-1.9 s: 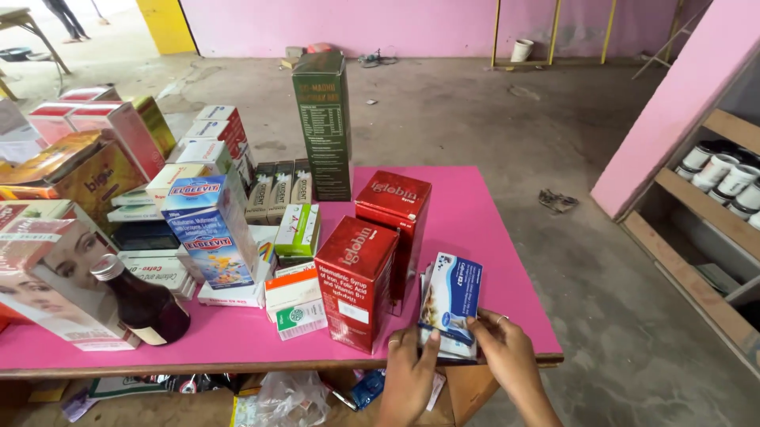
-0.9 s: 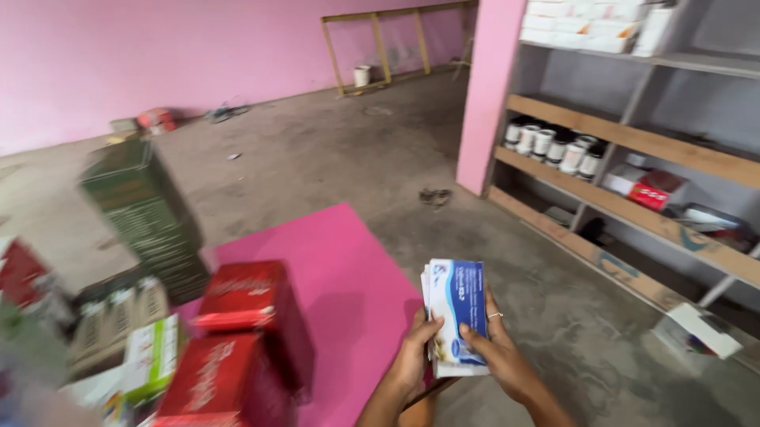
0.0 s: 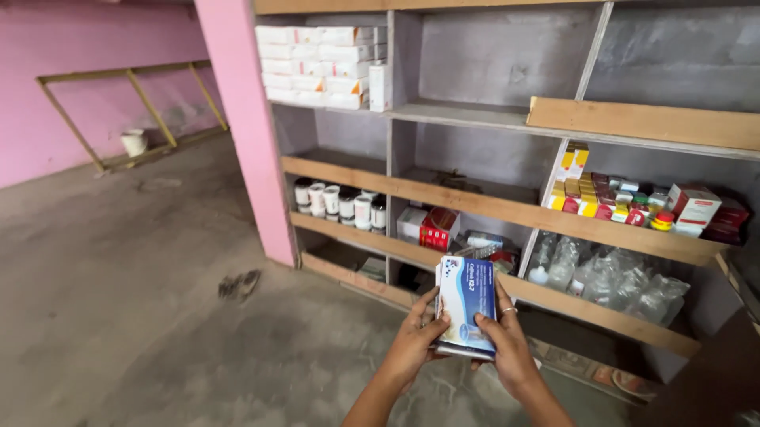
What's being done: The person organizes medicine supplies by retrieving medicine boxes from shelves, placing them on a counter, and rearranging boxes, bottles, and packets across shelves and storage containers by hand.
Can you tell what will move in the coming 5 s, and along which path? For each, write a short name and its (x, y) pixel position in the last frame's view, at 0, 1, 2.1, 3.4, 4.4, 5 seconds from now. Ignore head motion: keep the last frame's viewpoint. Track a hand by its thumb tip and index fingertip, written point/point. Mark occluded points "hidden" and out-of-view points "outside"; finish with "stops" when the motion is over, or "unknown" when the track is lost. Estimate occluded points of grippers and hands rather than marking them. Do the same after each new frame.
stack of blue and white medicine boxes: (465, 305) (449, 101) (428, 69) hidden hidden hidden
left hand: (444, 315)/(435, 288) (440, 103)/(441, 103) (519, 94)/(528, 87) unknown
right hand: (479, 316)/(493, 280) (456, 106)/(461, 103) (514, 115)/(524, 102) outside outside unknown

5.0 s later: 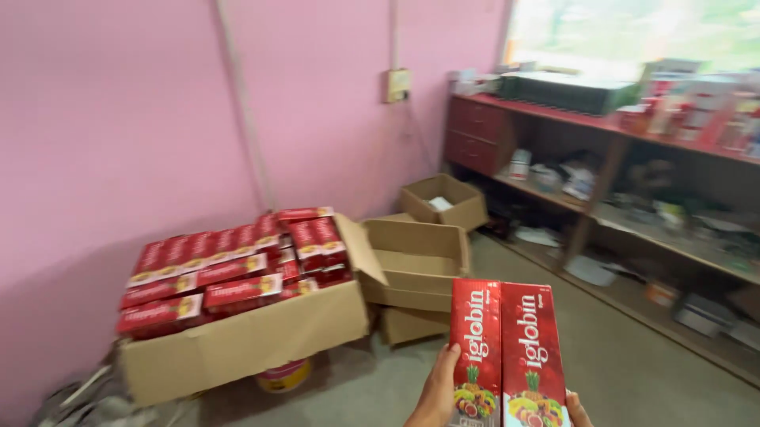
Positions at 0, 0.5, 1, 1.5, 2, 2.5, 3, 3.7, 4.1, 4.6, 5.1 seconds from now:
red Iglobin syrup box: (476, 352) (352, 276) (216, 297) (247, 276) (274, 252) (287, 252) hidden hidden hidden hidden hidden
red Iglobin syrup box: (531, 356) (391, 276) (248, 278) (280, 270) (295, 238) (318, 247) hidden hidden hidden hidden hidden
left hand: (454, 346)/(469, 343) (334, 283)/(341, 285) (204, 306)/(217, 318) (237, 282)/(248, 295) (271, 256)/(269, 272) (396, 248)/(396, 241) (554, 278)/(560, 275) outside outside outside outside
right hand: (576, 393)/(544, 372) (414, 291)/(398, 292) (282, 291)/(275, 295) (311, 287)/(304, 298) (317, 250)/(322, 256) (426, 245)/(427, 243) (603, 302)/(614, 306) outside outside outside outside

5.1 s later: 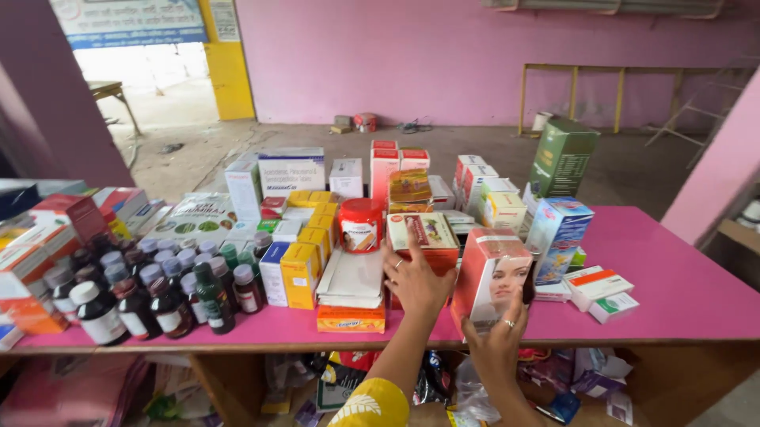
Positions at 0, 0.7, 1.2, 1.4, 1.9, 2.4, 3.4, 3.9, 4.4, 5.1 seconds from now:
white and orange One Scoop box: (422, 246) (426, 280) (485, 406) outside outside (494, 385) (473, 348) (471, 342) (477, 347) (492, 354)
salmon-pink box with a woman's face: (493, 280) (573, 336) (663, 403) outside outside (532, 379) (505, 355) (501, 342) (509, 349) (520, 353)
left hand: (456, 273)/(409, 225) (456, 286)/(399, 262) (483, 400)/(417, 397) outside outside (480, 383)/(463, 349) (455, 358)/(450, 331) (452, 350)/(446, 342) (452, 352)/(451, 350) (481, 378)/(478, 368)
right hand: (465, 318)/(521, 288) (543, 379)/(608, 340) outside/(684, 393) outside outside (531, 402)/(551, 365) (499, 371)/(514, 336) (498, 357)/(506, 330) (507, 361)/(516, 335) (511, 380)/(516, 365)

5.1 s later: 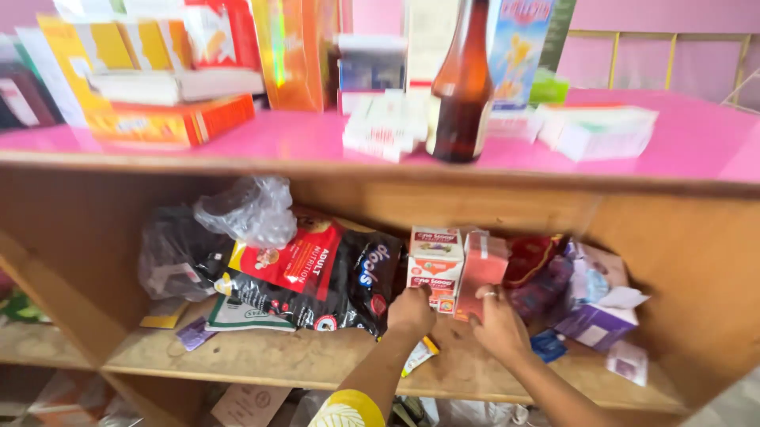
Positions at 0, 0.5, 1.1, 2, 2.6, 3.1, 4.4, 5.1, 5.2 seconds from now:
shiny gold honeycomb box: (294, 53) (294, 53) (294, 53) (294, 24) (187, 44) (454, 384) (495, 296) (487, 283) (487, 283)
left hand: (429, 310)/(428, 298) (468, 246)/(476, 208) (212, 2)/outside (275, 23)/outside outside outside/(343, 306) (454, 337)/(446, 317) (503, 375)/(514, 275) (505, 317)/(534, 186)
right hand: (474, 314)/(483, 293) (486, 273)/(478, 235) outside (303, 35)/outside outside outside/(516, 358) (509, 352)/(532, 342) (621, 317)/(697, 252) (663, 243)/outside

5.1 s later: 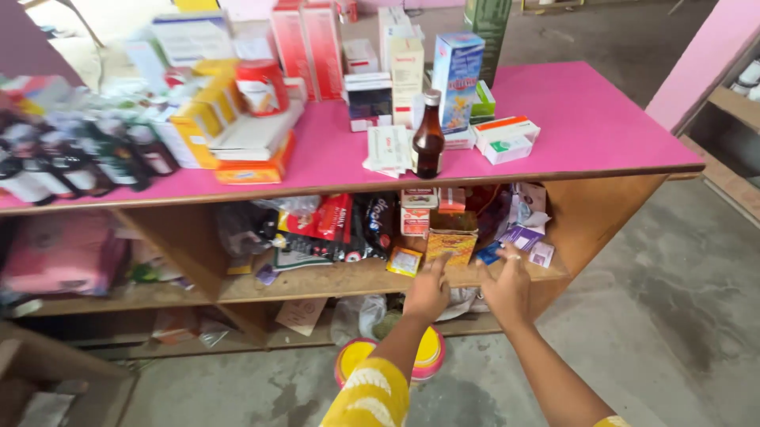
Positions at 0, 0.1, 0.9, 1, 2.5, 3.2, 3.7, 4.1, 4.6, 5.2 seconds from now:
red and white Hemo Plus box: (293, 52) (293, 52) (293, 52) (293, 52) (287, 39) outside outside (272, 143) (396, 289) (519, 273)
red and white Hemo Plus box: (324, 51) (324, 51) (324, 51) (324, 51) (327, 48) (335, 9) outside (373, 161) (457, 310) (555, 286)
left hand: (442, 282)/(446, 251) (437, 270)/(446, 236) (248, 143)/(233, 95) (236, 105)/(218, 62) (282, 38)/(270, 5) outside outside (245, 71)/(253, 45) (388, 283)/(389, 230) (512, 282)/(499, 239)
right hand: (476, 263)/(501, 241) (468, 254)/(503, 226) (311, 143)/(340, 96) (302, 107)/(332, 66) (303, 37)/outside outside outside (350, 138)/(385, 103) (448, 328)/(478, 277) (560, 301)/(570, 256)

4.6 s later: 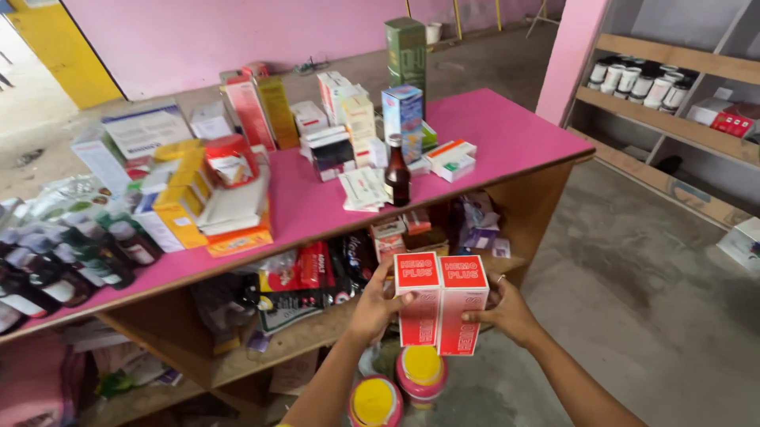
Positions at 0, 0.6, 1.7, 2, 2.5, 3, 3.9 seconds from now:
red and white Hemo Plus box: (418, 299) (494, 264) (375, 267) (363, 273) (320, 288) (325, 277) (325, 277)
red and white Hemo Plus box: (461, 305) (520, 266) (394, 255) (391, 262) (345, 274) (344, 265) (344, 265)
open purple and white carton: (479, 228) (479, 228) (479, 228) (479, 228) (479, 228) (479, 228) (474, 212)
left hand: (412, 296)/(398, 256) (490, 273)/(470, 242) (388, 288)/(371, 265) (381, 295)/(372, 284) (347, 313)/(335, 308) (395, 284)/(374, 285) (476, 228)/(459, 216)
right hand: (464, 317)/(471, 274) (527, 277)/(523, 242) (408, 271)/(411, 240) (407, 275)/(408, 243) (370, 284)/(371, 259) (396, 275)/(398, 253) (482, 220)/(486, 208)

